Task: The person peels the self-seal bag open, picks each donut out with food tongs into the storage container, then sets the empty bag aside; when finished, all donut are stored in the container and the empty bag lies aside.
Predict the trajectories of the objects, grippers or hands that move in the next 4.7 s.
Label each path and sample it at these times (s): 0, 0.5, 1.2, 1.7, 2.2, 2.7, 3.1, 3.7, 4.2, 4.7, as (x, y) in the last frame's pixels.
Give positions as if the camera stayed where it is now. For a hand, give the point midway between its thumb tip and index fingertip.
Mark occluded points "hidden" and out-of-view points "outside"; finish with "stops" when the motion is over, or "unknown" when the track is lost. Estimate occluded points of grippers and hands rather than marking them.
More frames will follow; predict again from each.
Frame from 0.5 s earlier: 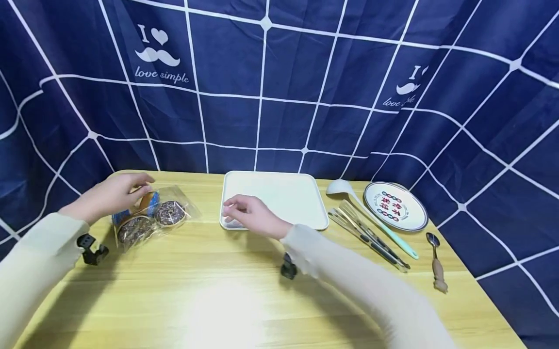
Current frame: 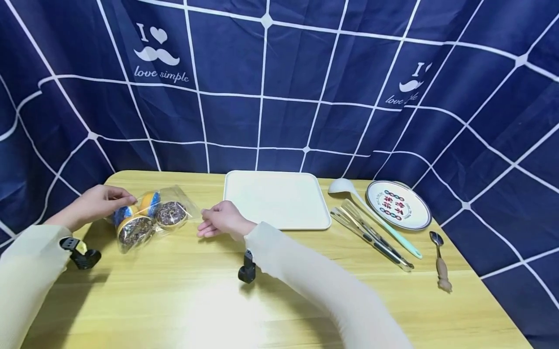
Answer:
clear plastic self-seal bag: (157, 216) (158, 217) (173, 246) (203, 278) (239, 282) (246, 281) stops
chocolate sprinkled donut: (171, 214) (171, 217) (190, 248) (220, 280) (257, 284) (264, 282) stops
blue frosted donut: (150, 203) (151, 205) (172, 233) (201, 261) (241, 261) (248, 260) stops
chocolate sprinkled donut: (135, 231) (135, 231) (148, 261) (177, 293) (216, 288) (224, 286) stops
blue frosted donut: (125, 213) (127, 214) (144, 240) (173, 271) (216, 265) (222, 264) stops
left hand: (138, 201) (142, 204) (164, 229) (196, 256) (237, 255) (244, 254) (252, 240) (264, 244) stops
right hand: (207, 216) (201, 226) (223, 270) (260, 309) (292, 322) (303, 318) (303, 258) (282, 238) stops

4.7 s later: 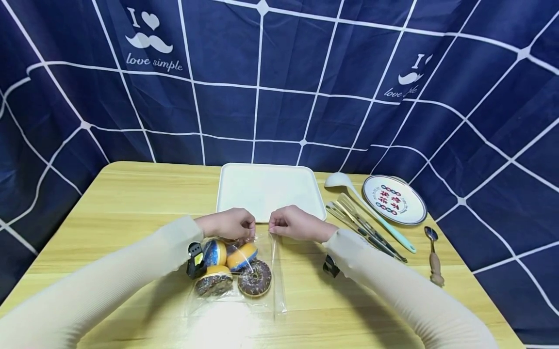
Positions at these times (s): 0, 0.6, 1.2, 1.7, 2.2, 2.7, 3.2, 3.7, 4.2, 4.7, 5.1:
left hand: (258, 238) (257, 238) (259, 237) (258, 238) (257, 237) (257, 236) (257, 233) (258, 233) (256, 231) (260, 245) (256, 255)
right hand: (279, 233) (285, 232) (290, 230) (281, 242) (288, 242) (295, 242) (284, 254) (288, 259) (298, 261) (299, 259) (293, 261)

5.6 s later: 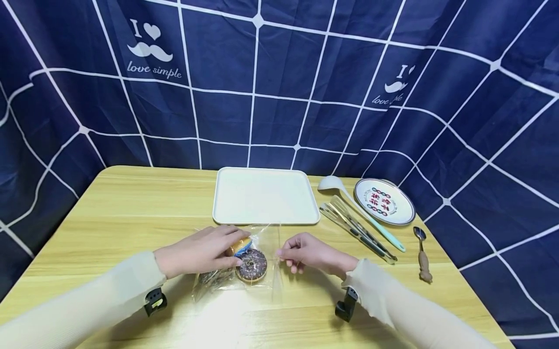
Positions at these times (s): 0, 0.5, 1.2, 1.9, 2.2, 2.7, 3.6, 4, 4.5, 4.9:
metal food tongs: (357, 228) (357, 228) (357, 228) (357, 228) (357, 228) (357, 228) (358, 226) (354, 223) (337, 242) (321, 245)
left hand: (253, 249) (252, 246) (253, 248) (253, 248) (254, 246) (245, 237) (249, 240) (250, 237) stops
right hand: (290, 262) (295, 260) (291, 271) (303, 278) (306, 270) (348, 228) (360, 228) (355, 227) (338, 244) (323, 248)

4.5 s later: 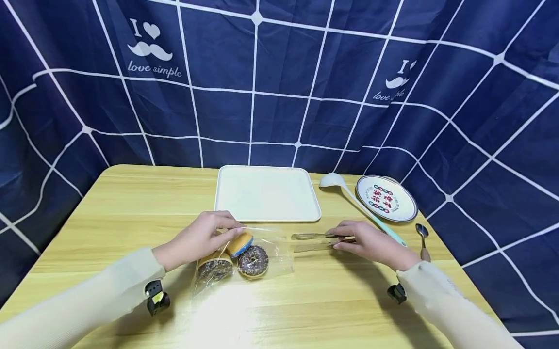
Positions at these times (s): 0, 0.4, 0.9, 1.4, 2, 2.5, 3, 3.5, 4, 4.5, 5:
metal food tongs: (336, 239) (320, 242) (302, 244) (298, 247) (301, 247) (319, 245) (338, 235) (338, 204) (294, 190) (285, 186) (284, 187)
chocolate sprinkled donut: (252, 261) (252, 261) (252, 261) (248, 261) (250, 259) (266, 255) (289, 237) (294, 192) (256, 178) (248, 175) (246, 177)
right hand: (338, 242) (324, 245) (308, 248) (305, 251) (307, 251) (324, 251) (346, 240) (345, 207) (300, 192) (288, 190) (288, 190)

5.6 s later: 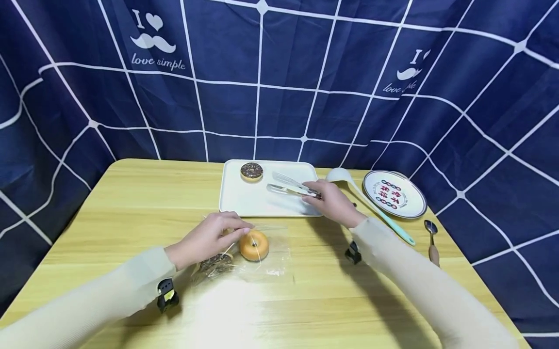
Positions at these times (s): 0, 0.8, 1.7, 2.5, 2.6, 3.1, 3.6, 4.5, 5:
metal food tongs: (306, 193) (334, 238) (300, 237) (302, 234) (306, 234) (330, 235) (349, 215) (322, 191) (319, 192)
blue frosted donut: (254, 245) (254, 245) (254, 245) (248, 244) (252, 243) (279, 240) (298, 209) (283, 171) (281, 173)
right hand: (310, 192) (337, 235) (307, 239) (310, 236) (313, 236) (340, 237) (359, 218) (327, 195) (323, 194)

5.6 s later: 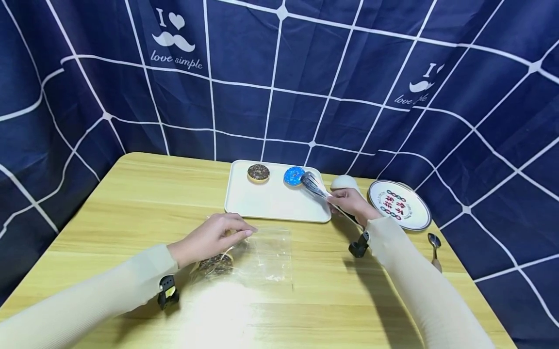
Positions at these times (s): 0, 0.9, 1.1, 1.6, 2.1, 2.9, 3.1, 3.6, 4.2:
metal food tongs: (330, 198) (339, 199) (342, 206) (343, 242) (312, 248) (283, 246) (278, 249) (273, 255) (274, 256)
right hand: (335, 201) (343, 202) (348, 211) (349, 245) (312, 252) (285, 252) (282, 252) (278, 259) (277, 262)

